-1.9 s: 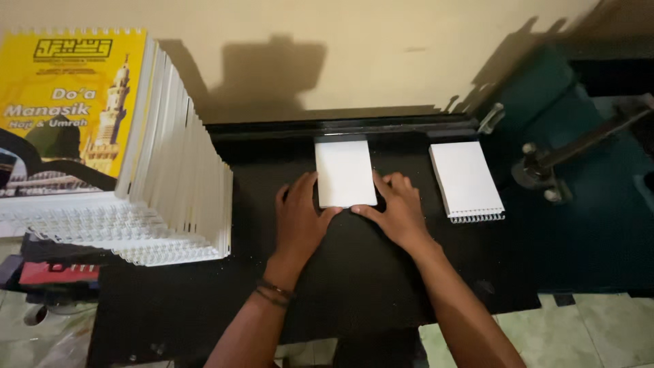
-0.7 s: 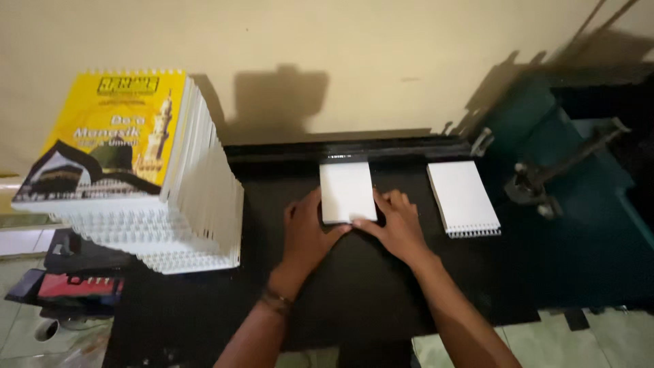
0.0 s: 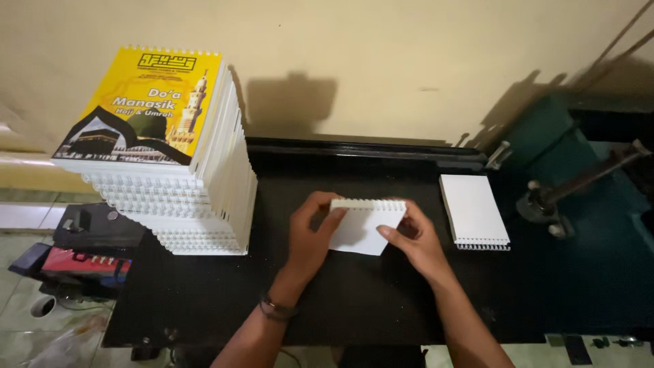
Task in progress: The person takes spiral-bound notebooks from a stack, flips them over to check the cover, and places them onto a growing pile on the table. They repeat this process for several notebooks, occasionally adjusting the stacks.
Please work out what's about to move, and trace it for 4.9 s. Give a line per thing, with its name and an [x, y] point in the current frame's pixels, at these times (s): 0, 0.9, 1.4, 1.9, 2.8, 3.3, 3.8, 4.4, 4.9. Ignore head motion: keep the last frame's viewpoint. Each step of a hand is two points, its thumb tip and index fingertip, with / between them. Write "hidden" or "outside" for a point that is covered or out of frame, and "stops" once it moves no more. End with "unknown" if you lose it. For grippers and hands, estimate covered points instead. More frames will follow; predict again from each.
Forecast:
spiral notebook with yellow cover: [364, 225] [375, 202] [377, 202] [383, 196] [350, 190] [364, 211] [361, 211] stops
left hand: [343, 211]/[344, 208] [387, 252]/[374, 208] [378, 246]/[382, 219] [362, 232]/[377, 201] [328, 208]/[323, 187] [347, 223]/[326, 184] [339, 219]/[336, 208] [348, 225]/[337, 202] [342, 222]/[333, 204]
right hand: [379, 238]/[387, 208] [382, 229]/[381, 212] [400, 218]/[395, 197] [397, 217]/[388, 207] [444, 205]/[462, 195] [386, 228]/[386, 210] [397, 218]/[399, 211] [394, 221]/[399, 208] [396, 215]/[394, 205]

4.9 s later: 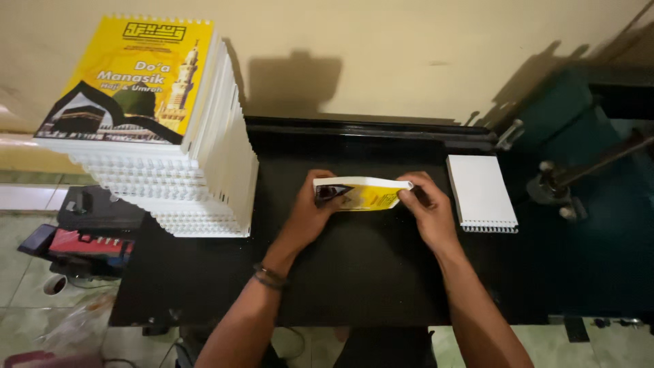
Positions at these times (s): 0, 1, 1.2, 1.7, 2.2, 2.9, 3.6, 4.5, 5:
spiral notebook with yellow cover: [361, 194] [351, 207] [313, 181] [59, 22] [112, 66] [120, 71] stops
spiral notebook with yellow cover: [482, 192] [482, 192] [482, 192] [482, 192] [482, 192] [482, 192] [482, 192] [484, 195] [389, 281]
left hand: [345, 203]/[336, 184] [308, 236]/[308, 217] [250, 244]/[233, 183] outside [31, 150]/outside [49, 148]/[11, 101] [143, 269]/[120, 260] [323, 265]/[328, 247] [400, 292]/[406, 266]
right hand: [400, 197]/[399, 186] [392, 207]/[408, 160] [378, 209]/[368, 193] outside [188, 19]/[183, 17] [188, 25]/[192, 21] [293, 167]/[286, 157] [493, 236]/[493, 230] [424, 293]/[416, 284]

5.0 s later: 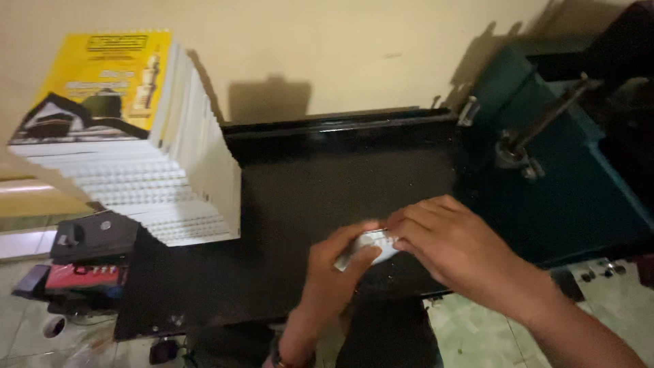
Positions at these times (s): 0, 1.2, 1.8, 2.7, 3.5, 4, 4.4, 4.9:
spiral notebook with yellow cover: [368, 248] [364, 231] [353, 215] [333, 165] [332, 157] [334, 158] [333, 158] [331, 162]
left hand: [377, 254]/[380, 231] [349, 255]/[346, 235] [338, 248]/[312, 226] [338, 200]/[310, 163] [335, 196]/[311, 166] stops
right hand: [396, 249]/[389, 243] [385, 224]/[375, 204] [387, 214]/[393, 200] [348, 203]/[363, 168] stops

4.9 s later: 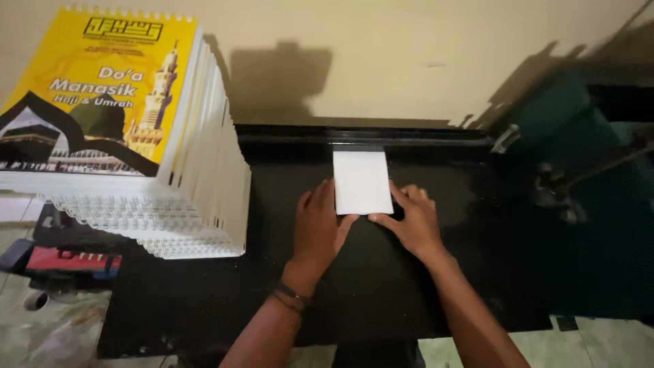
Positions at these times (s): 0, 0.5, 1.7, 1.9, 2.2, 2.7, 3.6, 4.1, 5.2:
spiral notebook with yellow cover: [362, 182] [363, 177] [370, 214] [372, 220] [373, 218] [364, 182] [359, 192] [365, 201] [374, 193]
left hand: [358, 220]/[335, 182] [357, 219]/[334, 183] [347, 212]/[345, 194] [357, 218]/[356, 207] [354, 219]/[356, 205] [359, 222]/[356, 209] [337, 222]/[332, 193] [359, 219]/[323, 177] [328, 224]/[320, 198]
right hand: [373, 223]/[388, 186] [373, 220]/[390, 182] [403, 224]/[410, 192] [391, 235]/[393, 222] [380, 244]/[378, 226] [377, 228]/[383, 186] [408, 207]/[416, 182] [398, 221]/[405, 199] [392, 219]/[395, 199]

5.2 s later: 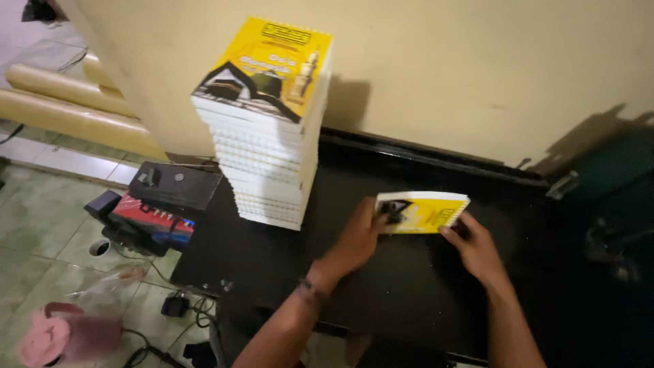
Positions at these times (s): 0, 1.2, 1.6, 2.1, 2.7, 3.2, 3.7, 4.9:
spiral notebook with yellow cover: [421, 213] [284, 65] [283, 67] [319, 16] hidden hidden hidden hidden
left hand: [383, 221]/[380, 199] [205, 96]/[172, 51] [218, 94]/[185, 59] [434, 305]/[419, 255] [442, 260]/[450, 246] outside unknown
right hand: [438, 234]/[444, 218] [311, 21]/[313, 24] [320, 15]/[318, 33] [562, 342]/[530, 321] outside unknown

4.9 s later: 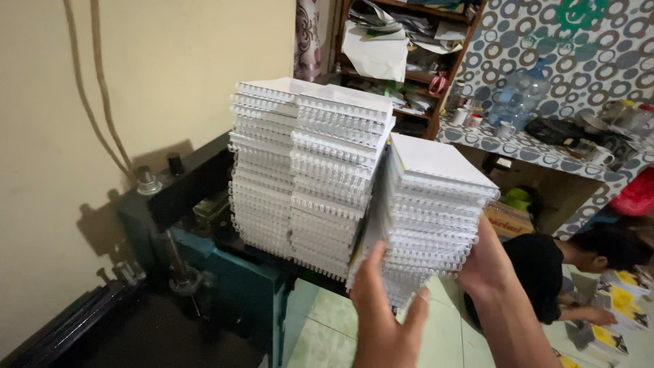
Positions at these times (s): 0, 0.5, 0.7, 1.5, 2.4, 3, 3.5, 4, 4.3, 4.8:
stack of white spiral notebooks: [433, 210] [432, 208] [435, 205] [441, 201] [445, 202] [489, 238] [495, 322] outside [190, 362] [163, 326]
left hand: [424, 299]/[383, 250] [426, 284]/[383, 219] [427, 276]/[388, 219] [428, 230]/[392, 218] [413, 201]/[404, 186] [443, 256]/[418, 224] outside/[388, 330] outside outside outside
right hand: [464, 204]/[436, 208] [458, 204]/[431, 205] [462, 193]/[431, 202] [468, 191]/[430, 197] [475, 202]/[444, 207] [532, 251]/[487, 224] [595, 366]/[574, 313] unknown

